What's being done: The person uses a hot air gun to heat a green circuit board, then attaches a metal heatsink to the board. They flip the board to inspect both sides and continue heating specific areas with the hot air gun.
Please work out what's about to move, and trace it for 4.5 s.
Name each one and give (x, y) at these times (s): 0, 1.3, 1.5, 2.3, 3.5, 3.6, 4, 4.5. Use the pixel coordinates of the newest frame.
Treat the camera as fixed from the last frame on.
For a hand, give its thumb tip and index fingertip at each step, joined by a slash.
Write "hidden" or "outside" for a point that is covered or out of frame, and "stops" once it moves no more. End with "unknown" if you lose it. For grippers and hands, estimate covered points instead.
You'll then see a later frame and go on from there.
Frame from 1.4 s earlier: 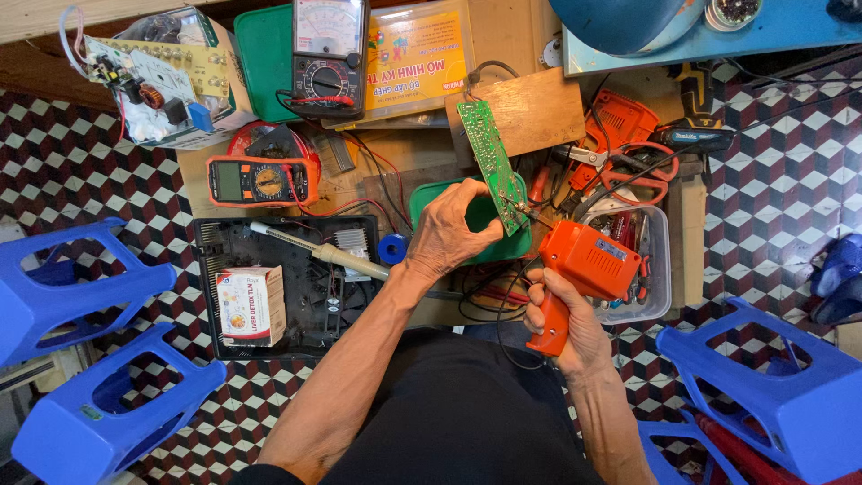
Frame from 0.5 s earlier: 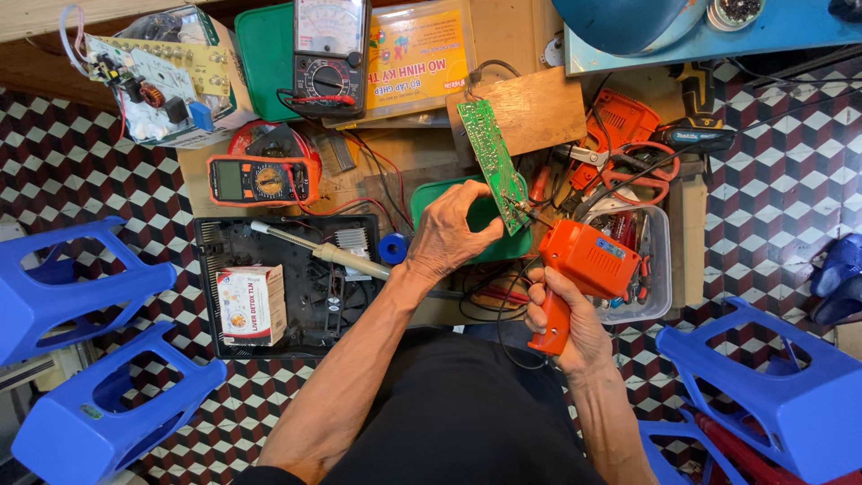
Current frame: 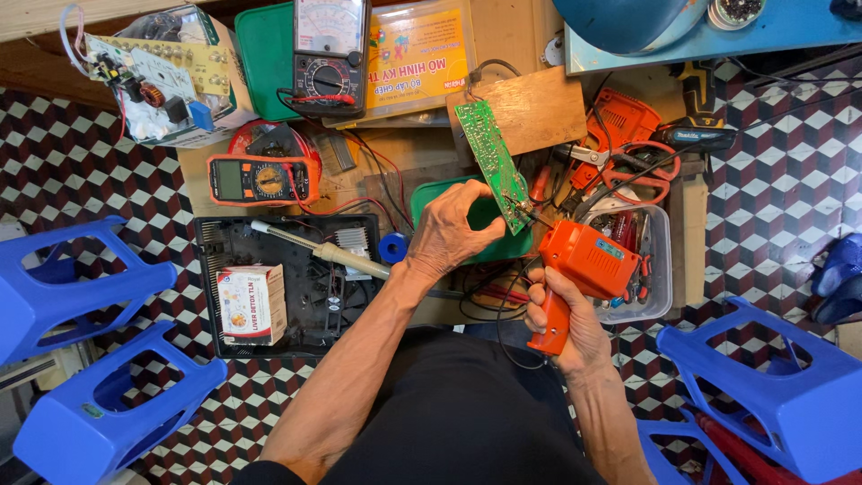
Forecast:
green and yellow circuit board: (493, 164) (489, 158) (477, 168) (461, 164) (488, 160) (491, 160) (511, 171) (498, 165)
orange soldering gun: (582, 267) (602, 258) (602, 263) (599, 270) (609, 262) (616, 257) (617, 243) (640, 171)
left hand: (500, 218)/(488, 199) (494, 211)/(479, 183) (474, 224)/(464, 198) (439, 193)/(444, 183) (495, 230)/(487, 177) (502, 230)/(492, 173) (490, 228)/(504, 182) (465, 222)/(486, 178)
right hand: (556, 275)/(538, 276) (569, 268)/(546, 265) (570, 272)/(547, 269) (560, 282)/(543, 277) (557, 259)/(549, 244) (559, 254)/(555, 235) (559, 239)/(559, 217) (573, 164)/(575, 151)

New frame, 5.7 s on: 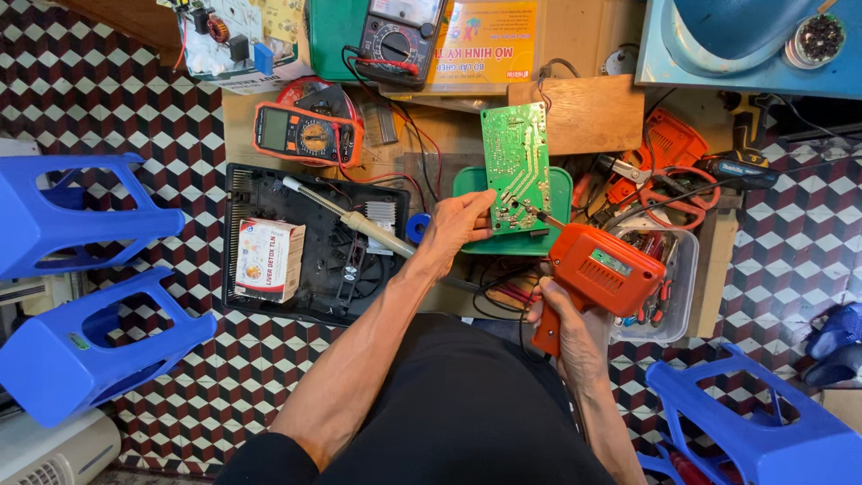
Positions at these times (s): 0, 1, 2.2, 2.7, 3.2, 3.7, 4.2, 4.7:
left hand: (489, 194)/(500, 198) (499, 196)/(501, 202) (498, 197)/(498, 200) (495, 190)/(499, 193) (502, 200)/(502, 186) (502, 208)/(501, 188) (494, 187)/(502, 188) (495, 188)/(501, 185)

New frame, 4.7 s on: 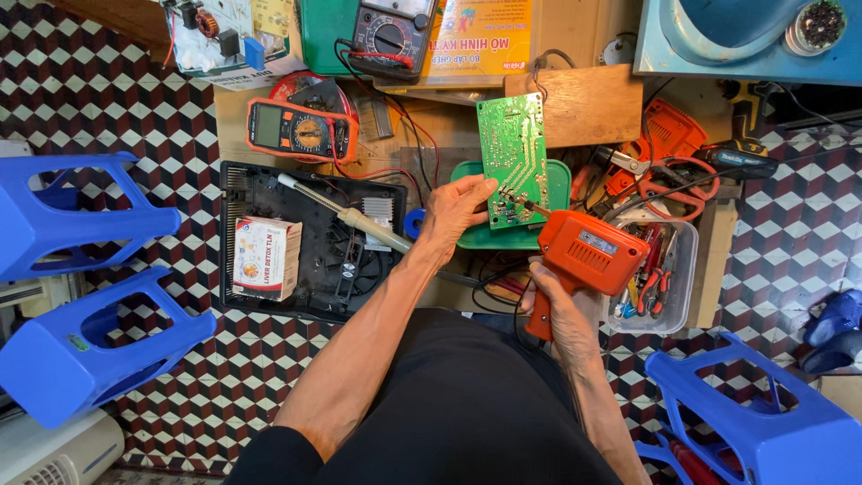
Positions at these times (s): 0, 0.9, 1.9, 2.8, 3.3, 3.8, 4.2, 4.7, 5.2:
orange soldering gun: (587, 259) (648, 260) outside (671, 251) (594, 260) stops
left hand: (491, 182)/(498, 179) (486, 184)/(494, 182) (486, 190)/(486, 195) (493, 180)/(498, 187) stops
right hand: (538, 270)/(541, 260) (598, 259)/(592, 246) (824, 128)/(813, 134) (614, 257)/(608, 246) (546, 271)/(542, 266) stops

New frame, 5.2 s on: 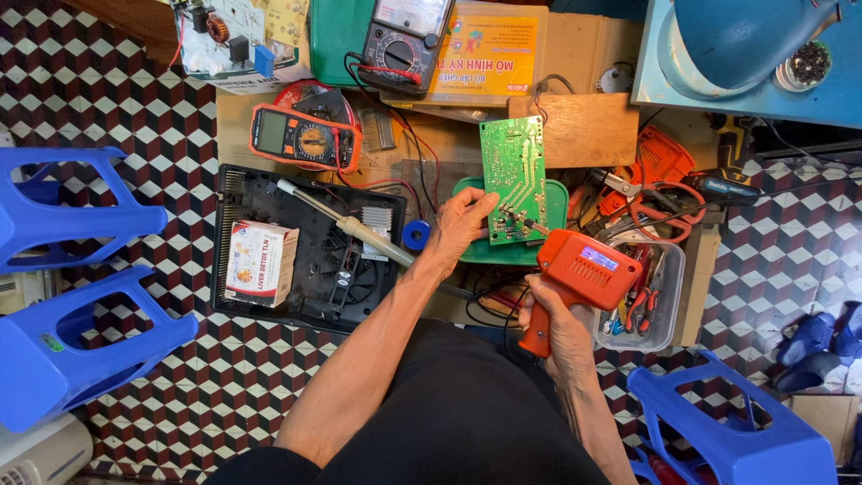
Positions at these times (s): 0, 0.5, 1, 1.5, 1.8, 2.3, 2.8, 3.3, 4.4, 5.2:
green and yellow circuit board: (513, 179) (513, 179) (517, 173) (549, 173) (546, 176) (551, 177) (548, 181) (551, 175) (580, 167) (545, 177)
orange soldering gun: (583, 275) (583, 275) (620, 264) (642, 253) (647, 256) (642, 254) (636, 255) (639, 254) (693, 248) (650, 277)
left hand: (493, 197)/(497, 203) (493, 198)/(495, 203) (506, 192)/(495, 199) (533, 230)/(539, 194) (535, 234)/(540, 195) (536, 229)/(541, 199) (542, 228)/(542, 199) (548, 227)/(548, 199) (568, 212)/(576, 174) (532, 228)/(531, 202)
right hand: (536, 283)/(532, 279) (538, 283)/(535, 277) (565, 262)/(560, 245) (583, 247)/(581, 227) (587, 247)/(575, 230) (584, 248)/(569, 231) (582, 248)/(567, 234) (582, 247)/(566, 233) (625, 237)/(601, 220) (590, 279)/(570, 263)

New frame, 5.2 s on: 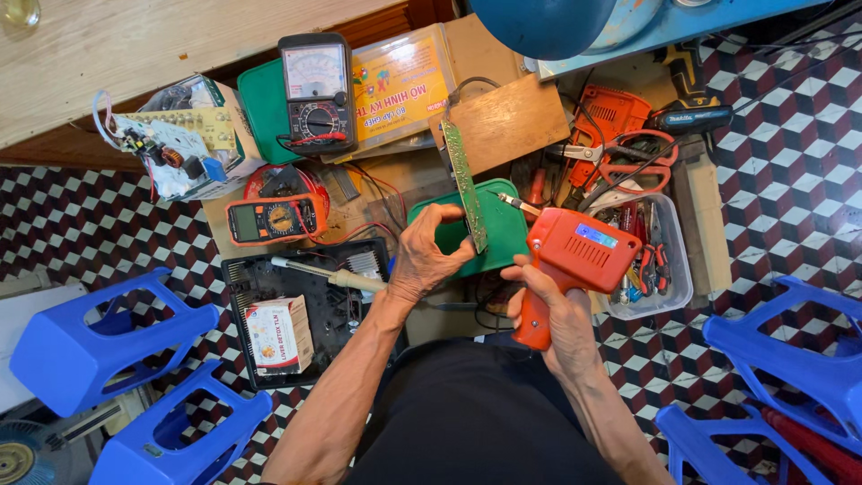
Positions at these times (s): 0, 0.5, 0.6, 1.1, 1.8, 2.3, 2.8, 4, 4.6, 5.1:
green and yellow circuit board: (463, 186) (467, 188) (464, 190) (456, 191) (436, 201) (446, 195) (470, 213) (459, 199) stops
orange soldering gun: (576, 256) (584, 273) (581, 275) (589, 279) (631, 281) (637, 285) stops
finned metal heatsink: (362, 268) (362, 268) (362, 268) (362, 268) (362, 268) (362, 268) (362, 268) (339, 266) (387, 286) (418, 278)
left hand: (471, 237)/(458, 214) (483, 238)/(467, 215) (482, 239)/(466, 217) (444, 247)/(444, 221) (439, 243)/(439, 235) (423, 257)/(427, 232) (450, 308)/(446, 278) (342, 266)/(318, 258) (339, 313)/(363, 302) (367, 310)/(392, 302)
right hand: (532, 272)/(519, 259) (539, 290)/(531, 277) (537, 292)/(528, 277) (542, 294)/(538, 279) (627, 309)/(670, 302) (608, 291)/(627, 277) (525, 252)/(520, 245) (521, 357)/(527, 360) (454, 300)/(449, 301) (454, 279)/(445, 263)

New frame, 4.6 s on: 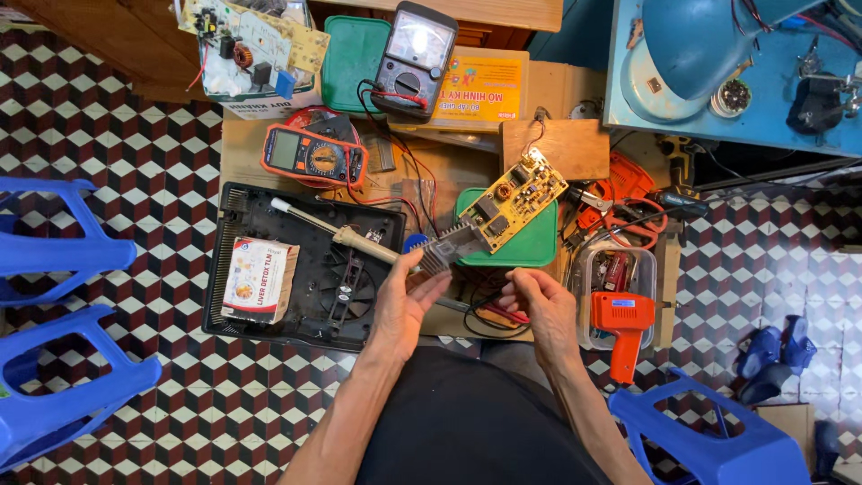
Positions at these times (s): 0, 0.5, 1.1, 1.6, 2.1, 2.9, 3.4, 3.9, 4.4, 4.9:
finned metal heatsink: (450, 249) (484, 249) (503, 217) (498, 253) (497, 240) (498, 239) (501, 245) (501, 261) stops
left hand: (413, 255)/(427, 256) (447, 258)/(459, 262) (492, 257)/(471, 210) (491, 287)/(479, 246) (492, 274)/(479, 233) (489, 272)/(480, 230) (486, 278)/(479, 238) (490, 295)/(480, 256) stops
right hand: (522, 274)/(509, 277) (537, 251)/(518, 241) (545, 199)/(523, 194) (529, 250)/(524, 241) (524, 231)/(524, 231) (534, 232)/(531, 231) (550, 242)/(545, 235) (546, 255)/(542, 248) (545, 257)/(540, 251) (540, 251)/(535, 247)

